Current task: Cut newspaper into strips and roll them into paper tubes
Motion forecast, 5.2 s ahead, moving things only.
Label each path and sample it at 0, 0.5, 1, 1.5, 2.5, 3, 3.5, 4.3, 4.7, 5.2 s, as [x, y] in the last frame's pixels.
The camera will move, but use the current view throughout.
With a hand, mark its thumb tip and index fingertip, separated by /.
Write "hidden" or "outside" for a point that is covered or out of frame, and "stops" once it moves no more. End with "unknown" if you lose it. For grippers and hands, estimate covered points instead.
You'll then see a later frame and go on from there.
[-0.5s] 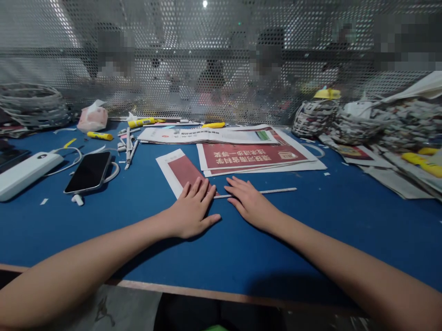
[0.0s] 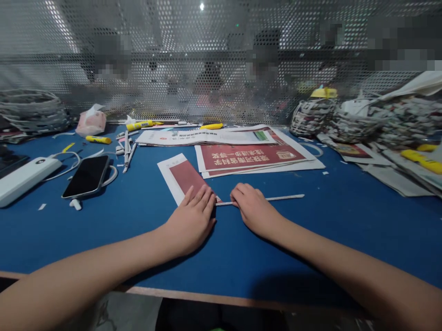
newspaper strip tube: [224, 203] [228, 212] [223, 202] [224, 198] [224, 206] [225, 197] [228, 202] [225, 205] [227, 196] [231, 194]
left hand: [215, 218]/[216, 196] [221, 242]/[216, 212] [223, 224]/[215, 193] [206, 197]/[214, 192] [219, 231]/[213, 204] [214, 209]/[210, 188] [202, 201]/[203, 202] [219, 230]/[212, 200] [216, 207]/[211, 184] [198, 192]/[202, 194]
right hand: [243, 202]/[234, 206] [246, 217]/[238, 217] [239, 215]/[228, 197] [236, 197]/[229, 200] [225, 227]/[227, 204] [228, 204]/[224, 186] [245, 200]/[235, 205] [225, 230]/[227, 202] [224, 209]/[224, 186] [238, 192]/[235, 196]

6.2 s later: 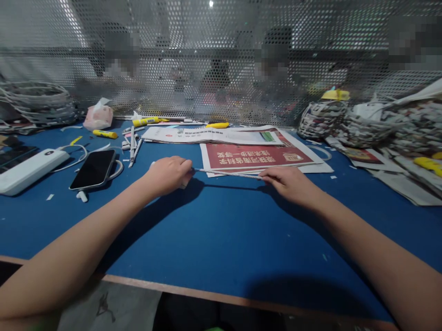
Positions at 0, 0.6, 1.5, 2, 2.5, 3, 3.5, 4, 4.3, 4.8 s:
newspaper strip tube: [238, 175] [239, 170] [242, 168] [243, 167] [243, 167] [293, 197] [300, 206] [289, 207] [285, 204] [282, 207]
left hand: [188, 171]/[185, 172] [182, 170]/[181, 171] [185, 160]/[189, 162] [179, 160]/[182, 163] [179, 164]/[183, 166] [211, 197]/[210, 200] [205, 190]/[205, 192] [209, 200]/[211, 199] [210, 209]/[212, 208] [209, 220]/[218, 210]
right hand: [264, 177]/[259, 182] [269, 171]/[273, 175] [269, 172]/[270, 172] [273, 171]/[273, 170] [276, 168]/[276, 170] [242, 199]/[238, 199] [246, 198]/[236, 193] [239, 200]/[237, 204] [235, 205]/[236, 208] [247, 216]/[235, 211]

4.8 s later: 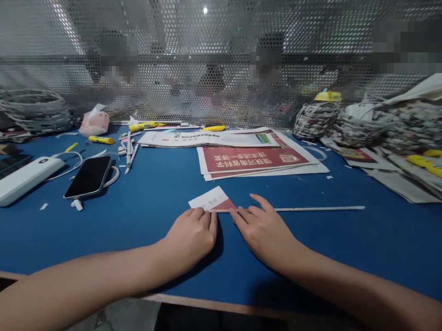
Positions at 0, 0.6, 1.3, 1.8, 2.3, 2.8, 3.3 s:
newspaper strip tube: [279, 210] [271, 198] [271, 193] [271, 193] [282, 209] [280, 207] [253, 206]
left hand: [207, 225]/[215, 214] [220, 227]/[216, 200] [220, 213]/[217, 191] [205, 193]/[214, 193] [205, 207]/[213, 210] [213, 208]/[218, 210] [215, 207]/[218, 209]
right hand: [245, 220]/[233, 215] [226, 215]/[224, 192] [230, 199]/[228, 193] [234, 193]/[227, 193] [241, 205]/[235, 213] [238, 208]/[234, 212] [221, 178]/[221, 178]

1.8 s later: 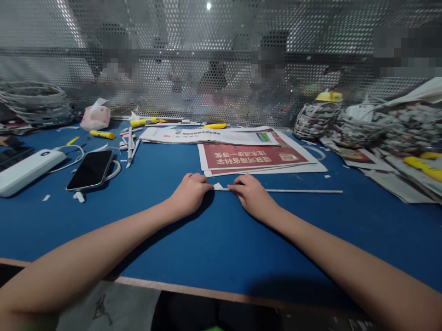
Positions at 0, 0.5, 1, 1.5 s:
newspaper strip tube: [269, 190] [280, 205] [278, 203] [252, 202]
left hand: [205, 189]/[213, 190] [205, 202]/[213, 205] [213, 203]/[217, 205] [214, 202]/[217, 204]
right hand: [234, 189]/[226, 189] [240, 201]/[234, 209] [237, 203]/[233, 208] [221, 174]/[221, 174]

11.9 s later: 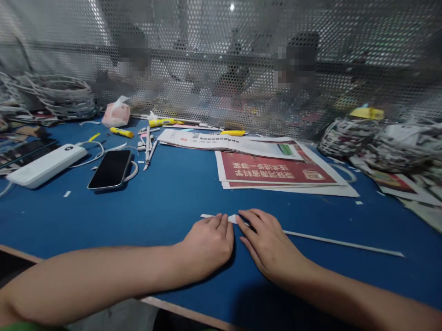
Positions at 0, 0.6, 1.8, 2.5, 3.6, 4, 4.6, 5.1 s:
newspaper strip tube: [294, 234] [301, 234] [334, 255] [314, 251] [309, 248] [308, 244] [280, 204] [276, 197]
thin white tape roll: [343, 174] [343, 174] [343, 174] [343, 174] [246, 199] [246, 199] [266, 196] [266, 196]
left hand: [226, 233]/[231, 221] [226, 220]/[227, 223] [235, 233]/[232, 239] [242, 226]/[236, 230] [236, 229]/[238, 233] [235, 230]/[238, 232] [216, 192]/[218, 194] [204, 182]/[212, 187]
right hand: [244, 234]/[236, 219] [247, 219]/[243, 222] [253, 242]/[255, 237] [357, 192]/[355, 184] [246, 212]/[239, 212] [248, 208]/[239, 203] [336, 216]/[327, 222] [363, 212]/[353, 213]

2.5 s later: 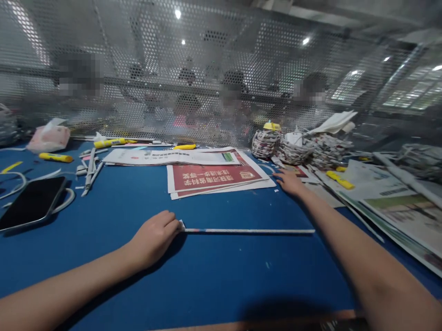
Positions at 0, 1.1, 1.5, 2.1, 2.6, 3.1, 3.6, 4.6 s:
newspaper strip tube: [235, 231] [233, 230] [233, 227] [210, 199] [208, 195] [201, 190] [198, 188] [196, 188]
thin white tape roll: [267, 170] [187, 202] [188, 202] [206, 196] stops
left hand: [179, 226]/[178, 232] [180, 231]/[181, 234] [179, 232]/[182, 233] [154, 200]/[159, 202] [145, 193]/[155, 197] [146, 191]/[151, 193] [143, 189]/[149, 191] [140, 187]/[146, 189]
right hand: [274, 181]/[273, 175] [186, 213]/[182, 215] [188, 209]/[181, 207] [247, 200]/[246, 206] [264, 193]/[261, 196] [270, 184]/[270, 191] [274, 182]/[273, 189] [271, 189]/[273, 189]

